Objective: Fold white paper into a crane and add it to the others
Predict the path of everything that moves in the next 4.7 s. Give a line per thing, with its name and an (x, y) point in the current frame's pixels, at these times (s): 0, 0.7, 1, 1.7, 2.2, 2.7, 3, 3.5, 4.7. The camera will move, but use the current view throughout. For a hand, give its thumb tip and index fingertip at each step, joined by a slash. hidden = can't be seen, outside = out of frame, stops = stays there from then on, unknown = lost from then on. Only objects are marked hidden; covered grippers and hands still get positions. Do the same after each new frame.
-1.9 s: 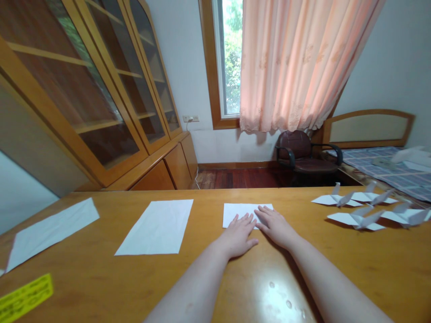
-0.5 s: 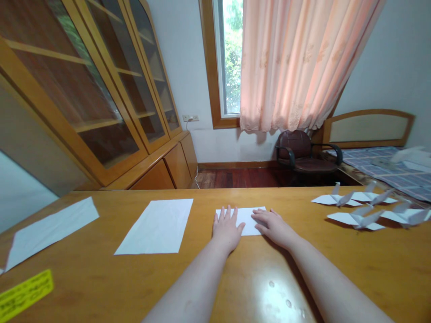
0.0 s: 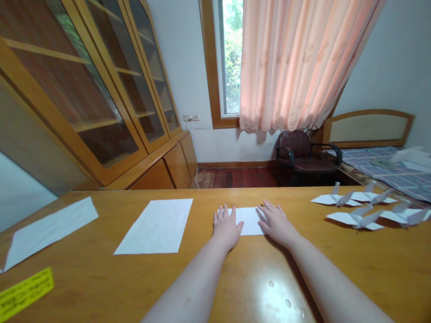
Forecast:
white square origami paper: (245, 222) (246, 222) (246, 222) (246, 222) (247, 221) (248, 216) (248, 212) (248, 210) (250, 205)
left hand: (242, 222)/(233, 208) (243, 222)/(234, 208) (249, 227)/(243, 210) (236, 217)/(223, 206) (231, 211)/(221, 201) (230, 212)/(220, 199) (228, 210)/(224, 200) (225, 206)/(221, 197) (242, 221)/(251, 215)
right hand: (260, 222)/(258, 208) (257, 222)/(259, 207) (257, 222)/(259, 207) (257, 222)/(259, 207) (258, 221)/(260, 207) (264, 216)/(268, 205) (264, 215)/(270, 202) (267, 211)/(274, 197) (278, 206)/(275, 203)

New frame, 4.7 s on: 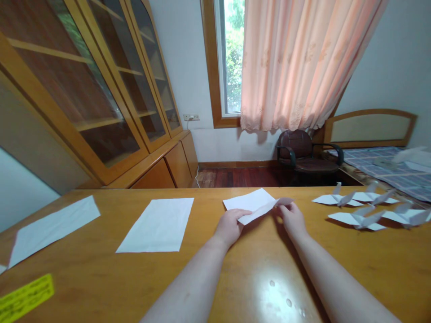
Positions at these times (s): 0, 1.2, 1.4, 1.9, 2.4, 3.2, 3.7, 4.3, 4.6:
left hand: (243, 220)/(253, 214) (238, 222)/(243, 211) (232, 220)/(232, 206) (233, 218)/(233, 211) (231, 212)/(224, 202) (251, 230)/(254, 218) (252, 231)/(252, 214) unknown
right hand: (279, 205)/(277, 203) (271, 219)/(264, 208) (273, 218)/(267, 207) (273, 213)/(271, 208) (273, 209)/(279, 202) (272, 212)/(280, 204) (263, 216)/(259, 213) (262, 217)/(259, 213) (274, 211)/(272, 214)

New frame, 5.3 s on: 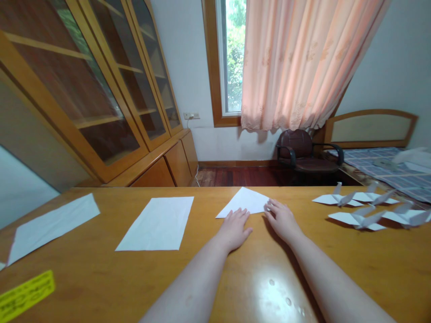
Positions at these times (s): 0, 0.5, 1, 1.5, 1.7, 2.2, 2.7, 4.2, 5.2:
right hand: (266, 213)/(264, 208) (259, 219)/(254, 213) (259, 219)/(254, 213) (260, 219)/(255, 213) (260, 218)/(256, 212) (266, 213)/(263, 210) (266, 214)/(263, 210) (266, 214)/(263, 209) (272, 210)/(272, 210)

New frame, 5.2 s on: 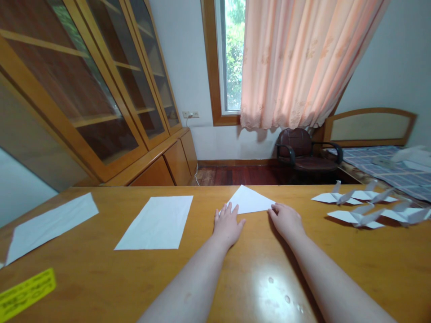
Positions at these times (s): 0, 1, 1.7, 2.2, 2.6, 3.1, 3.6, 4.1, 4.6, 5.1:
left hand: (244, 220)/(237, 206) (232, 213)/(226, 198) (229, 211)/(235, 204) (231, 214)/(238, 207) (236, 221)/(244, 214) (241, 220)/(246, 214) (255, 228)/(261, 221) (230, 212)/(234, 198) (233, 210)/(236, 209) (233, 208)/(233, 203)
right hand: (271, 209)/(271, 208) (270, 208)/(272, 208) (271, 206)/(278, 195) (271, 204)/(286, 189) (268, 210)/(268, 195) (265, 216)/(258, 209) (267, 217)/(261, 208) (266, 211)/(264, 211) (268, 211)/(266, 208) (269, 208)/(272, 201)

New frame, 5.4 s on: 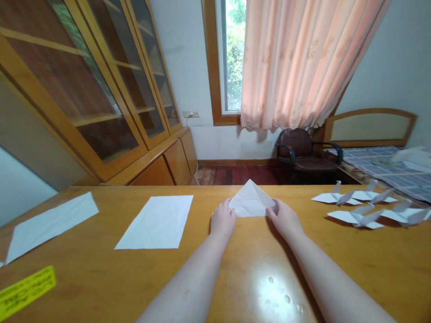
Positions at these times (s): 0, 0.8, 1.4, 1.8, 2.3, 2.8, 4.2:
right hand: (270, 208)/(272, 201) (269, 210)/(273, 204) (264, 214)/(268, 205) (263, 214)/(269, 206) (265, 212)/(272, 207) (270, 210)/(276, 206) (269, 210)/(274, 207)

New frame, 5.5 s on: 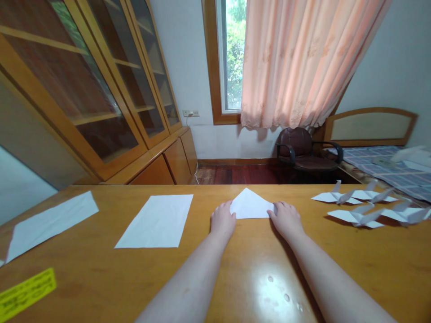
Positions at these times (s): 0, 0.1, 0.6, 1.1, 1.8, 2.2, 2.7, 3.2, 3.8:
left hand: (233, 213)/(232, 203) (232, 213)/(231, 203) (226, 212)/(231, 203) (234, 214)/(231, 202) (231, 214)/(240, 208) (238, 211)/(243, 212) (240, 213)/(242, 210) (233, 213)/(220, 201) (233, 213)/(222, 200)
right hand: (270, 209)/(275, 206) (271, 209)/(274, 206) (274, 209)/(274, 206) (262, 215)/(267, 201) (271, 210)/(263, 208) (270, 207)/(264, 203) (261, 214)/(254, 218) unknown

